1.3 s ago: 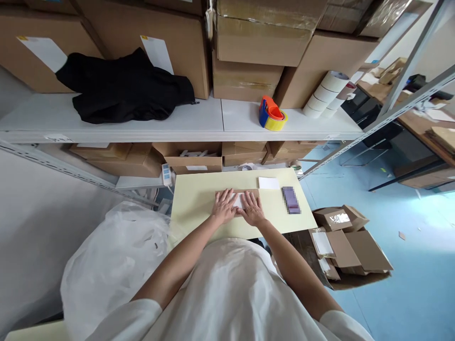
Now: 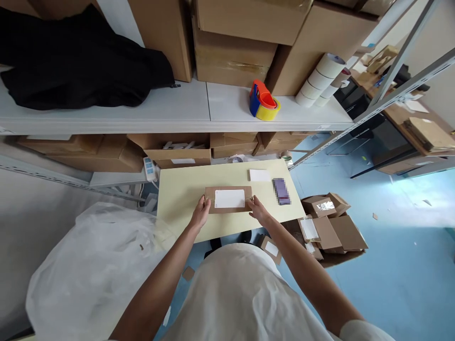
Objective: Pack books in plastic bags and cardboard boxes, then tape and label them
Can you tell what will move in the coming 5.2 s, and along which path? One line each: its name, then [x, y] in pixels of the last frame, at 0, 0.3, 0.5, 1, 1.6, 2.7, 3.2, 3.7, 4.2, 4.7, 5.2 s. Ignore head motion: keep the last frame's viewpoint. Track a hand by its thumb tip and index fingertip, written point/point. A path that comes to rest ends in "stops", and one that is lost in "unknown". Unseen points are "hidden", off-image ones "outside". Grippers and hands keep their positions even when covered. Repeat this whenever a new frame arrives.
small taped cardboard box: [229, 199] [233, 200] [267, 203] [377, 238] [326, 245] stops
white shipping label: [230, 199] [220, 202] [239, 205] [337, 239] [333, 241] stops
left hand: [210, 199]/[206, 195] [215, 200]/[209, 196] [249, 201]/[240, 192] [362, 224]/[352, 211] [297, 215]/[291, 208] outside outside unknown
right hand: [248, 200]/[250, 194] [255, 209]/[254, 198] [291, 217]/[289, 208] unknown

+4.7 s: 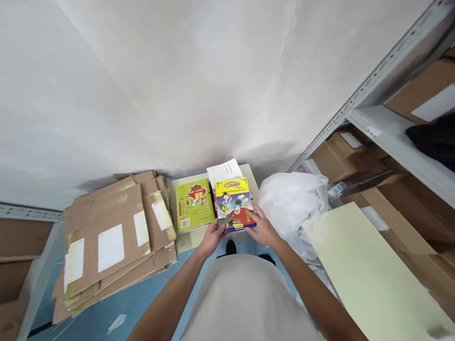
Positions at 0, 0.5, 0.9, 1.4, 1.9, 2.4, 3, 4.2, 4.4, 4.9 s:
yellow and purple cartoon book: [235, 205] [336, 244] outside outside outside outside outside outside outside outside
left hand: [228, 224]/[228, 218] [306, 247]/[305, 243] [389, 302]/[374, 285] [410, 306]/[391, 296] [431, 299]/[416, 299] outside/[431, 300] outside/[434, 307] outside outside outside/[445, 306]
right hand: [248, 228]/[246, 210] [365, 242]/[352, 233] outside outside outside outside outside outside outside outside

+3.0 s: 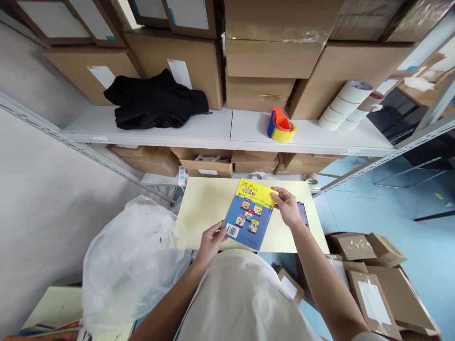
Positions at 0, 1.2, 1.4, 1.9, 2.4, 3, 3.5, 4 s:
yellow and purple cartoon book: [250, 214] [249, 215] [250, 216] [242, 208] [247, 208] [251, 208] [214, 200] [198, 194]
left hand: [228, 229]/[228, 222] [231, 226]/[232, 223] [229, 225]/[231, 221] [224, 223]/[227, 217] [232, 223]/[230, 212] [236, 220]/[232, 212] [202, 211]/[203, 207] [185, 202]/[188, 198]
right hand: [272, 194]/[271, 190] [253, 194]/[249, 187] [257, 191]/[255, 186] [260, 220]/[254, 207] [265, 220]/[263, 203] [270, 213]/[261, 208] [225, 199]/[223, 201] [205, 195]/[206, 198]

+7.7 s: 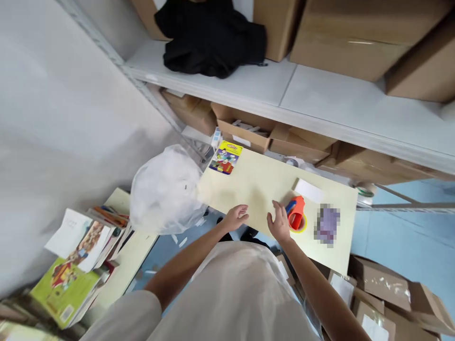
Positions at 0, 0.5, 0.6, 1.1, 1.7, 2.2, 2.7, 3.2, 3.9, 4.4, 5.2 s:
yellow and purple cartoon book: [226, 157] [226, 157] [226, 157] [226, 157] [226, 157] [226, 157] [226, 157] [226, 157] [226, 157] [225, 153] [258, 204]
white translucent wrapping sheet: hidden hidden [170, 194] [155, 190] [176, 184] [220, 190] [228, 202] [239, 199] stops
left hand: [249, 217]/[249, 208] [168, 203]/[166, 196] [166, 203]/[171, 200] [163, 217]/[168, 208] [137, 178]/[153, 171] [181, 169]/[182, 172] [197, 184]/[199, 185] [217, 183]/[216, 177] [216, 170]/[214, 164] unknown
right hand: [271, 214]/[272, 202] [181, 204]/[172, 192] [176, 201]/[164, 190] [155, 179]/[157, 178] [207, 178]/[209, 171] [263, 196]/[269, 190] [264, 207]/[260, 205] [265, 212]/[265, 205] [234, 179]/[237, 175] [228, 161]/[230, 161] [265, 220]/[266, 214]

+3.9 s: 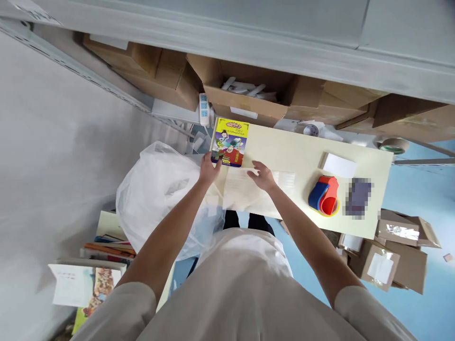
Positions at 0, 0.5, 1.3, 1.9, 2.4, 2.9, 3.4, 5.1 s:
yellow and purple cartoon book: [230, 142] [227, 138] [281, 192] [285, 195] [287, 192] [270, 188] [269, 189] [232, 152]
white translucent wrapping sheet: [257, 191] [257, 191] [257, 191] [268, 192] [278, 195] [268, 189] [269, 190] [232, 154]
right hand: [249, 172]/[251, 164] [236, 151]/[237, 148] [291, 208]/[290, 200] [293, 212]/[294, 205] [278, 216]/[285, 197] [257, 212]/[257, 195] [278, 205]/[282, 197] [238, 175]/[241, 165]

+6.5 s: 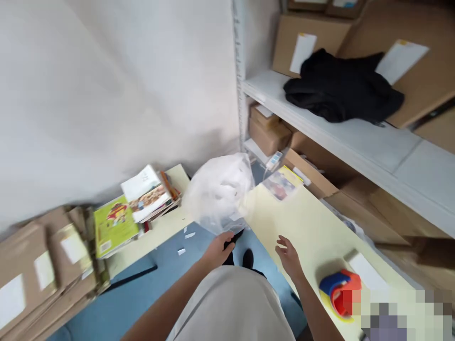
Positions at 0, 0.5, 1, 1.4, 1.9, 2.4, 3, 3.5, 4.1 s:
flattened cardboard box with white labels: [21, 279] [21, 279] [21, 279] [21, 289] [34, 288] [41, 304] [87, 303] [208, 272] [285, 263]
left hand: [231, 245]/[234, 236] [144, 295]/[147, 282] outside outside outside outside outside [156, 278]/[153, 243] [271, 250]/[279, 241]
right hand: [276, 247]/[277, 238] [207, 251]/[208, 244] [100, 302]/[105, 294] [25, 303]/[46, 278] [34, 282]/[46, 270] [3, 308]/[26, 295] [41, 302]/[77, 265] [253, 325]/[257, 315] [357, 335]/[353, 327]

